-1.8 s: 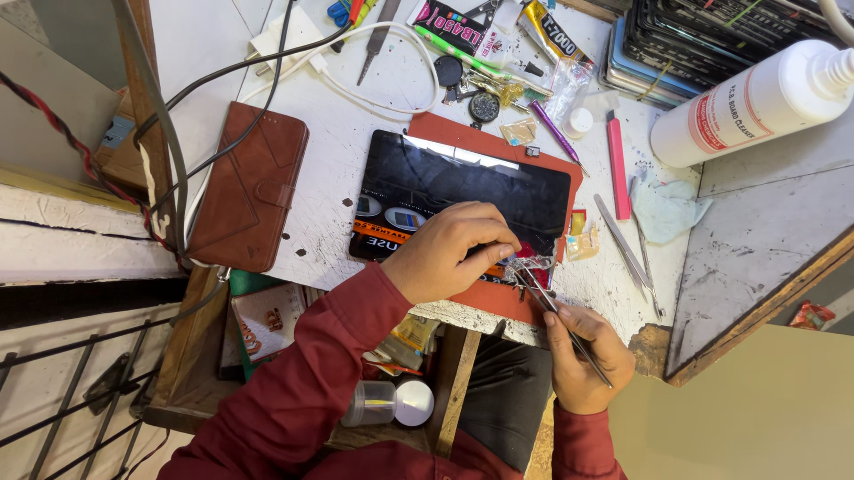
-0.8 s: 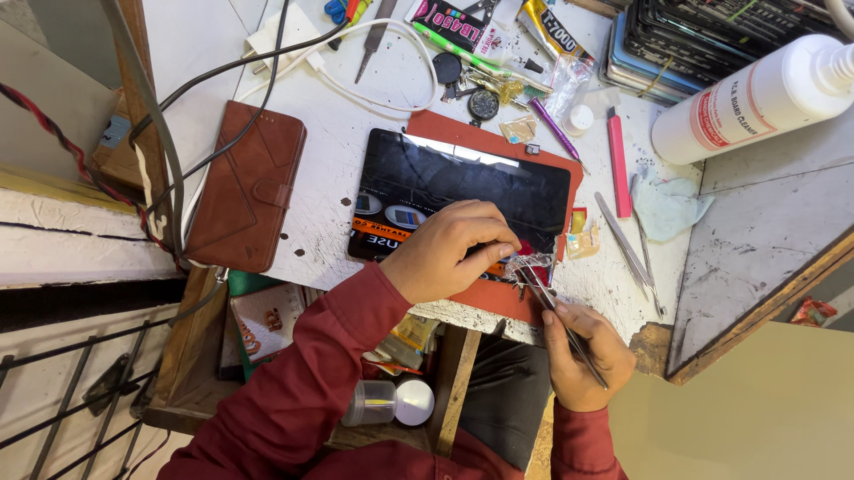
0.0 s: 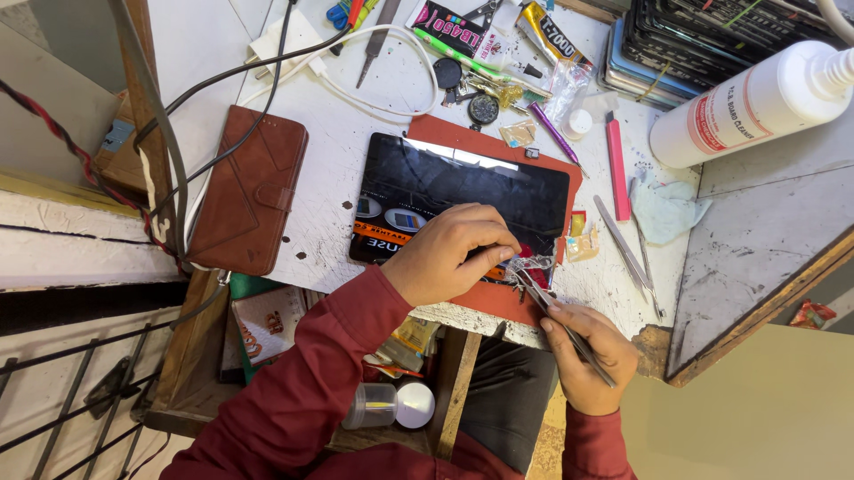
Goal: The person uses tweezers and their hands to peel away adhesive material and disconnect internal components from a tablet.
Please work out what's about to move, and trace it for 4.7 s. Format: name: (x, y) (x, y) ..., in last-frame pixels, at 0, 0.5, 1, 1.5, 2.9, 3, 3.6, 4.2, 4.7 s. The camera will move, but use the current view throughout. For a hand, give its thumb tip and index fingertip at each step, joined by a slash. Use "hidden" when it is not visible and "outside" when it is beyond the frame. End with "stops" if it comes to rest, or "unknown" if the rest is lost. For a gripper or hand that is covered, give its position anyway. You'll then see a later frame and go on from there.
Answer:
metal tweezers: (562, 325) (559, 328) (563, 327) (559, 326) (569, 328) (572, 330) (569, 328) (574, 322) (588, 325)
left hand: (510, 254)/(511, 252) (510, 254)/(511, 252) (510, 253)/(511, 251) (508, 251)/(511, 249) (509, 254)/(511, 252) (509, 254)/(512, 252) (514, 272)/(509, 262) (515, 253)/(499, 247) (516, 252)/(497, 246)
right hand: (546, 321)/(556, 309) (539, 318)/(545, 305) (547, 316)/(553, 302) (537, 316)/(545, 297) (558, 308)/(563, 291) (562, 310)/(566, 291) (551, 327)/(560, 301) (561, 313)/(568, 296) (577, 317)/(581, 298)

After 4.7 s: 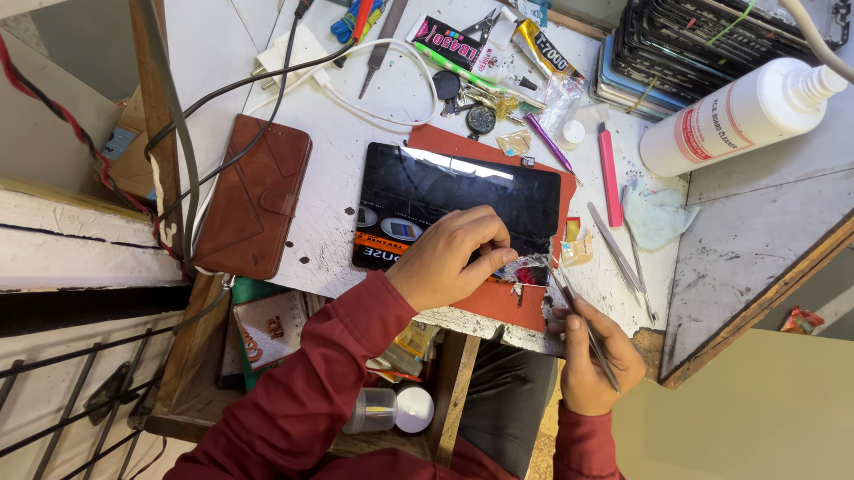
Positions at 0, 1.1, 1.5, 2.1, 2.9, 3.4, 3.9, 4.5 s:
metal tweezers: (583, 328) (585, 330) (595, 342) (588, 341) (561, 322) (575, 323) (570, 323) (593, 317)
left hand: (514, 256)/(495, 251) (508, 255)/(493, 249) (506, 269)/(500, 264) (509, 250)/(498, 244) (510, 256)/(506, 251) (512, 259)/(507, 254) (513, 267)/(505, 264) (517, 396)/(514, 397)
right hand: (572, 320)/(576, 302) (577, 323)/(581, 310) (581, 325)/(581, 321) (573, 323)/(576, 333) (552, 322)/(556, 304) (567, 323)/(570, 307) (558, 328)/(567, 310) (598, 318)/(592, 301)

